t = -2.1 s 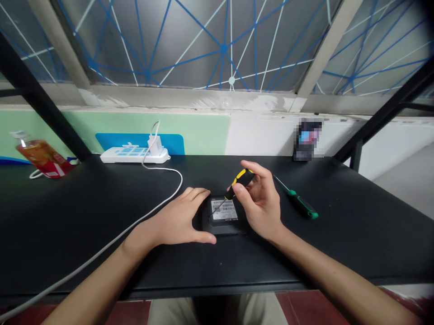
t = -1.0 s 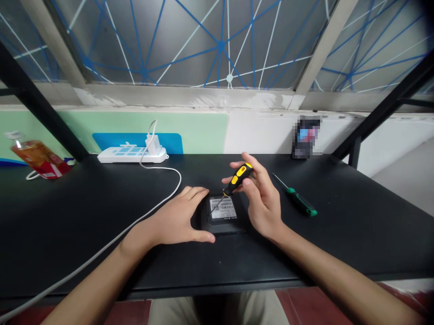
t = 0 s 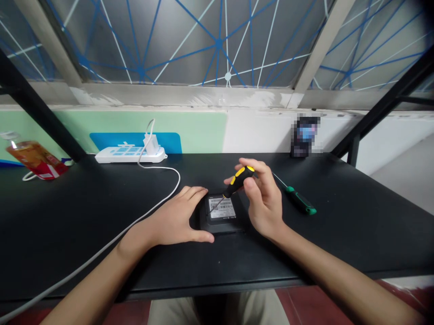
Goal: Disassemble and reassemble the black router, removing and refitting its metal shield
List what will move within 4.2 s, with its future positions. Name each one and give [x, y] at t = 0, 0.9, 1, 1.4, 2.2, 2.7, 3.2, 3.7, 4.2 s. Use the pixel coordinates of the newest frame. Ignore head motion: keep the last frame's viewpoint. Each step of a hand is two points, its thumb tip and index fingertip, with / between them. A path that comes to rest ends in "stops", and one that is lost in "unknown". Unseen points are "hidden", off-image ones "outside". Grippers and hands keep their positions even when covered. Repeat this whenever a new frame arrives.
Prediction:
yellow and black screwdriver: [231, 189] [233, 188] [237, 186] [249, 178] [256, 170] [252, 168] stops
right hand: [244, 180]/[240, 161] [239, 178]/[249, 150] [244, 175]/[252, 151] [255, 163]/[261, 145] [262, 156]/[273, 135] [256, 155]/[266, 136] [253, 158]/[262, 140] [264, 155]/[263, 142] [263, 155]/[264, 139]

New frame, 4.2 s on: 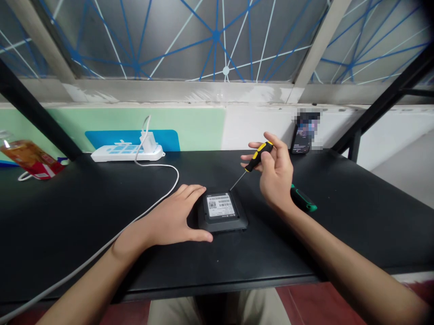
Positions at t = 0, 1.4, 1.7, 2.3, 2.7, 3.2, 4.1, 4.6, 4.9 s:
yellow and black screwdriver: [252, 165] [251, 166] [251, 166] [250, 166] [250, 166] [255, 175] [252, 181] stops
left hand: [213, 239]/[208, 190] [213, 238]/[207, 190] [212, 238]/[207, 190] [213, 238]/[206, 190] [212, 238]/[207, 190] [211, 234]/[204, 188] stops
right hand: [263, 151]/[263, 135] [266, 149]/[264, 137] [256, 152]/[263, 138] [250, 155]/[262, 138] [254, 154]/[263, 137] [256, 157]/[263, 140] [247, 166]/[264, 150] [255, 161]/[262, 150] [261, 159]/[261, 148]

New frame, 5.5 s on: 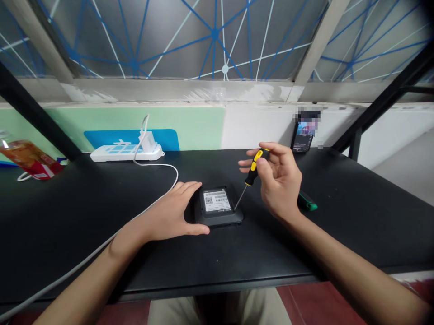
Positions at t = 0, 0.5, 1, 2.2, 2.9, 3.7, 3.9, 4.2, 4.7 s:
yellow and black screwdriver: [251, 178] [251, 179] [252, 179] [253, 177] [231, 183] [229, 182] stops
left hand: [208, 231]/[202, 186] [208, 231]/[202, 186] [208, 231]/[201, 185] [209, 231]/[204, 186] [214, 233]/[209, 187] [214, 233]/[211, 189] [214, 234]/[210, 188] stops
right hand: [257, 159]/[261, 147] [253, 161]/[261, 149] [254, 159]/[264, 150] [257, 157]/[263, 140] [235, 173]/[245, 152] [238, 175]/[237, 155] [232, 174]/[237, 157] [243, 171]/[239, 150] [238, 172]/[238, 150]

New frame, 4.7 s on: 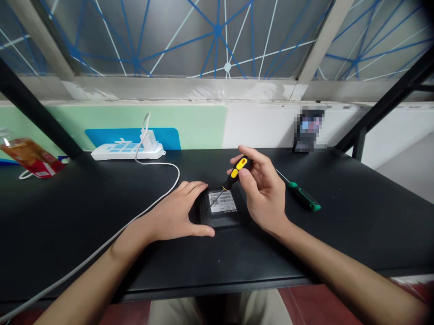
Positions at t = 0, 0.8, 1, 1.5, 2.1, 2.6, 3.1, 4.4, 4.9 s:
yellow and black screwdriver: [231, 181] [232, 181] [232, 182] [232, 183] [232, 182] [256, 173] [258, 187] stops
green and black screwdriver: [299, 191] [299, 191] [299, 191] [299, 191] [299, 191] [299, 191] [299, 191] [299, 174] [291, 204]
right hand: [241, 171]/[241, 148] [247, 172]/[245, 146] [240, 173]/[240, 148] [238, 173]/[239, 152] [237, 174]/[240, 147] [260, 151]/[263, 139] [246, 174]/[246, 167] [296, 180]/[299, 174] [299, 204]/[295, 190]

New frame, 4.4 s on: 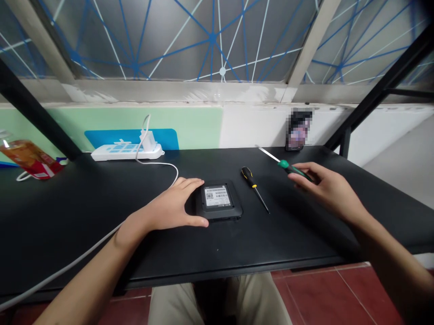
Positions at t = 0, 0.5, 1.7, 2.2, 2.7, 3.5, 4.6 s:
green and black screwdriver: [288, 168] [280, 193] [277, 192] [268, 183] [258, 172] [276, 178] [266, 170]
right hand: [288, 176]/[291, 171] [290, 197]/[287, 185] [288, 190]/[287, 184] [274, 178]/[279, 172] [259, 177]/[264, 172] [282, 174]/[281, 180] [268, 163]/[275, 170]

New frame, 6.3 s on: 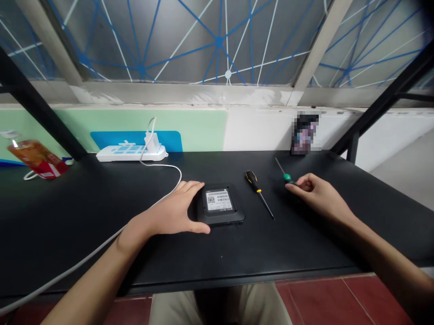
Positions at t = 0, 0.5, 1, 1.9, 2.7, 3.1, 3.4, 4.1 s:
green and black screwdriver: [290, 181] [281, 184] stops
right hand: [284, 185]/[296, 189] [261, 172]/[268, 175] [222, 180]/[227, 185] [222, 172]/[228, 189] [224, 184]/[226, 185] [235, 227]/[224, 177] [235, 224]/[224, 176] [233, 224]/[223, 178]

